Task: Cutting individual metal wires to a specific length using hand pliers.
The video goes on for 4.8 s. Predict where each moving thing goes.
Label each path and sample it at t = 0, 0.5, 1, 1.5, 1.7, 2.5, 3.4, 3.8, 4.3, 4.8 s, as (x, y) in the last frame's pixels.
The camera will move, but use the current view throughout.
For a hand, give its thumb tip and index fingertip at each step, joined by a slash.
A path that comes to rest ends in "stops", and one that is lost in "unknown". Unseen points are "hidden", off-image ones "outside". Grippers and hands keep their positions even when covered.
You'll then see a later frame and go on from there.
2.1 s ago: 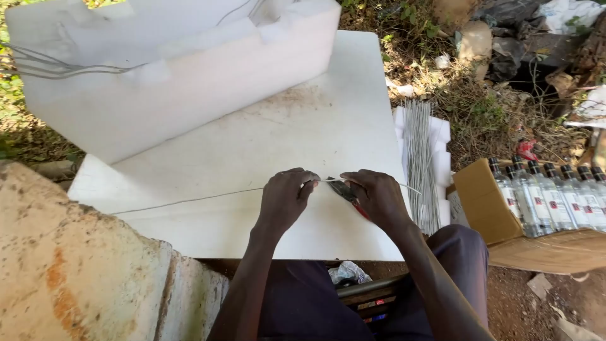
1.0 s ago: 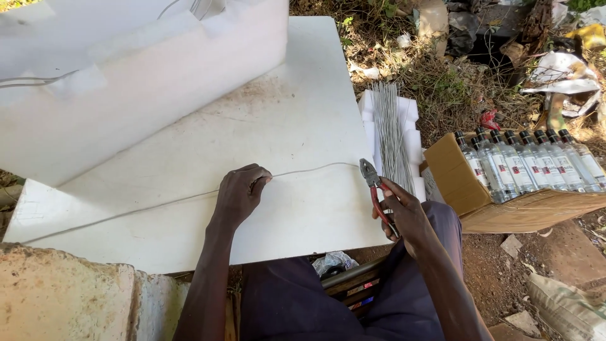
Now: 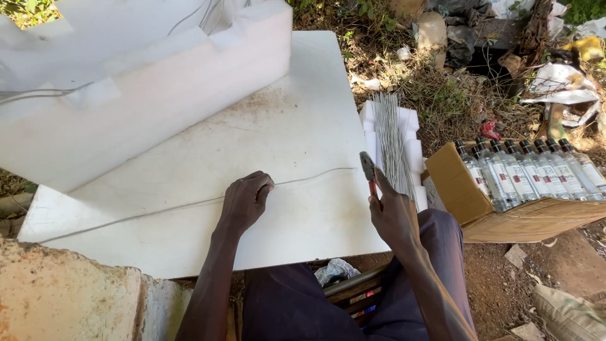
red-handled pliers: (372, 180) (361, 175) (369, 179) (371, 177) (367, 176) (363, 174) (357, 190) (363, 178) (364, 175) (362, 182)
long thin metal wire: (199, 203) (201, 201) (203, 201) (202, 203) (201, 204) (211, 205) (208, 206) (204, 206) (197, 207) (197, 206)
right hand: (374, 202)/(376, 170) (363, 198)/(364, 167) (370, 201)/(372, 170) (370, 200)/(374, 167) (367, 200)/(369, 169) (365, 197)/(367, 166) (360, 209)/(355, 178) (362, 201)/(366, 170) (363, 198)/(369, 168) (364, 201)/(364, 175)

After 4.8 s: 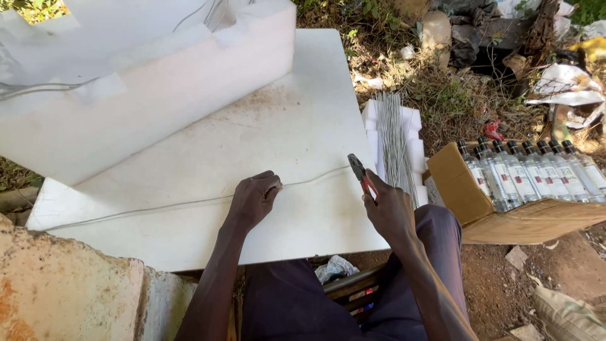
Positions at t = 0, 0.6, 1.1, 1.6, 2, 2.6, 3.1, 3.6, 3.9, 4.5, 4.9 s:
red-handled pliers: (365, 180) (372, 168) (371, 188) (366, 191) (333, 183) (337, 182) (327, 186) (334, 185) (336, 191) (337, 192) (345, 190)
long thin metal wire: (201, 201) (203, 198) (199, 198) (203, 194) (210, 192) (210, 191) (210, 191) (218, 191) (206, 185) stops
left hand: (276, 187)/(275, 195) (275, 186)/(274, 193) (275, 184)/(275, 191) (279, 180)/(279, 184) (279, 177)/(278, 184) (279, 173)/(278, 181) (281, 173)/(278, 182) (282, 175)/(280, 181) (285, 176)/(283, 181) stops
right hand: (366, 199)/(366, 173) (372, 189)/(377, 162) (363, 208)/(375, 184) (361, 213)/(371, 186) (338, 206)/(335, 176) (338, 205)/(346, 172) (333, 206)/(327, 180) (336, 206)/(339, 178) (336, 214)/(342, 188) (337, 213)/(344, 187) (344, 210)/(353, 189)

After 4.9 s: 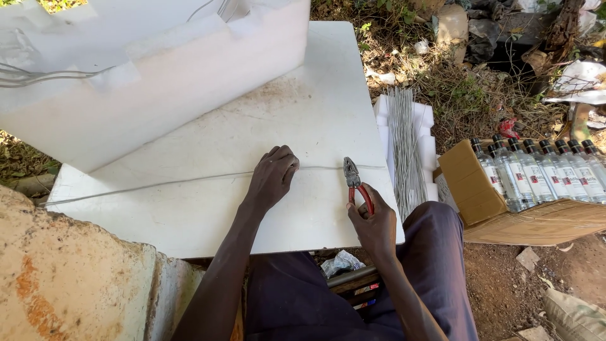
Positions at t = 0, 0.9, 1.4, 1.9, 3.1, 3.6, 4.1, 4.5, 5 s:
red-handled pliers: (355, 186) (369, 184) (381, 173) (374, 183) (369, 171) (371, 179) (387, 187) (386, 187) (392, 166)
right hand: (354, 206)/(364, 185) (362, 202)/(377, 186) (380, 195)/(385, 171) (375, 203)/(380, 176) (370, 194)/(373, 168) (369, 197)/(379, 177) (376, 205)/(395, 190) (376, 203)/(394, 190) (392, 183)/(396, 160)

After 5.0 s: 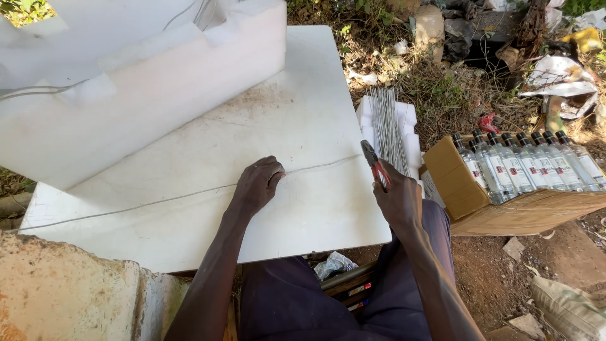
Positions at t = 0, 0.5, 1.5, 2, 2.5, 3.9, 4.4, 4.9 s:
red-handled pliers: (376, 167) (361, 186) (361, 188) (351, 172) (343, 183) (328, 177) (316, 181) (352, 186)
left hand: (282, 172)/(280, 179) (283, 175)/(283, 179) (281, 177)/(280, 183) (282, 176)/(280, 183) (282, 176)/(279, 182) (266, 171)/(263, 179) (266, 171)/(263, 180) (270, 176)/(269, 176)
right hand: (377, 183)/(379, 161) (359, 208)/(369, 185) (361, 207)/(369, 185) (353, 196)/(355, 170) (344, 203)/(348, 177) (331, 199)/(333, 173) (327, 201)/(318, 177) (347, 207)/(361, 185)

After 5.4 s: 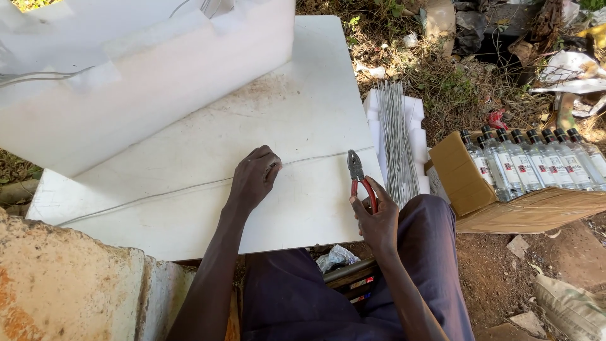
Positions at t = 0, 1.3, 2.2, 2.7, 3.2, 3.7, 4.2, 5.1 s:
red-handled pliers: (359, 180) (369, 174) (345, 168) (342, 157) (358, 152) (372, 174) (384, 174) (381, 158)
long thin metal wire: (213, 181) (205, 179) (198, 183) (196, 183) (197, 182) (220, 186) stops
right hand: (356, 199)/(367, 177) (365, 194)/(374, 171) (349, 190)/(350, 164) (346, 181)/(345, 152) (361, 174)/(361, 148) (367, 189)/(380, 174) (377, 189)/(391, 176) (379, 180)/(385, 159)

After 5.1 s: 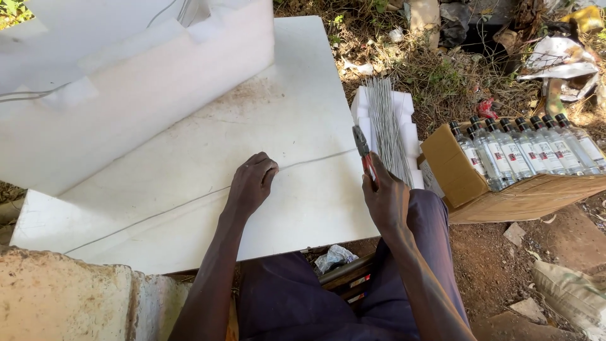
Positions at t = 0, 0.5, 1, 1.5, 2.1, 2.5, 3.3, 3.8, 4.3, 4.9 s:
red-handled pliers: (366, 156) (368, 157) (369, 166) (367, 178) (365, 171) (332, 169) (338, 177) (328, 178) (333, 184) (335, 188)
long thin metal wire: (210, 193) (206, 193) (212, 195) (210, 196) (194, 196) (207, 194) (220, 193) (213, 195) (218, 193) (228, 191)
left hand: (275, 170)/(276, 174) (275, 169)/(276, 173) (276, 171)/(276, 174) (266, 176)/(266, 176) (274, 174)/(274, 177) (277, 175)/(275, 180) (278, 173)/(276, 178) (280, 175)/(275, 181) (283, 175)/(279, 179) (211, 196)/(213, 195)
right hand: (366, 179)/(370, 157) (370, 175)/(369, 153) (367, 186)/(376, 165) (364, 196)/(375, 180) (358, 189)/(358, 165) (338, 183)/(327, 149) (342, 191)/(333, 158) (340, 194)/(324, 169) (335, 198)/(330, 165) (336, 204)/(335, 169)

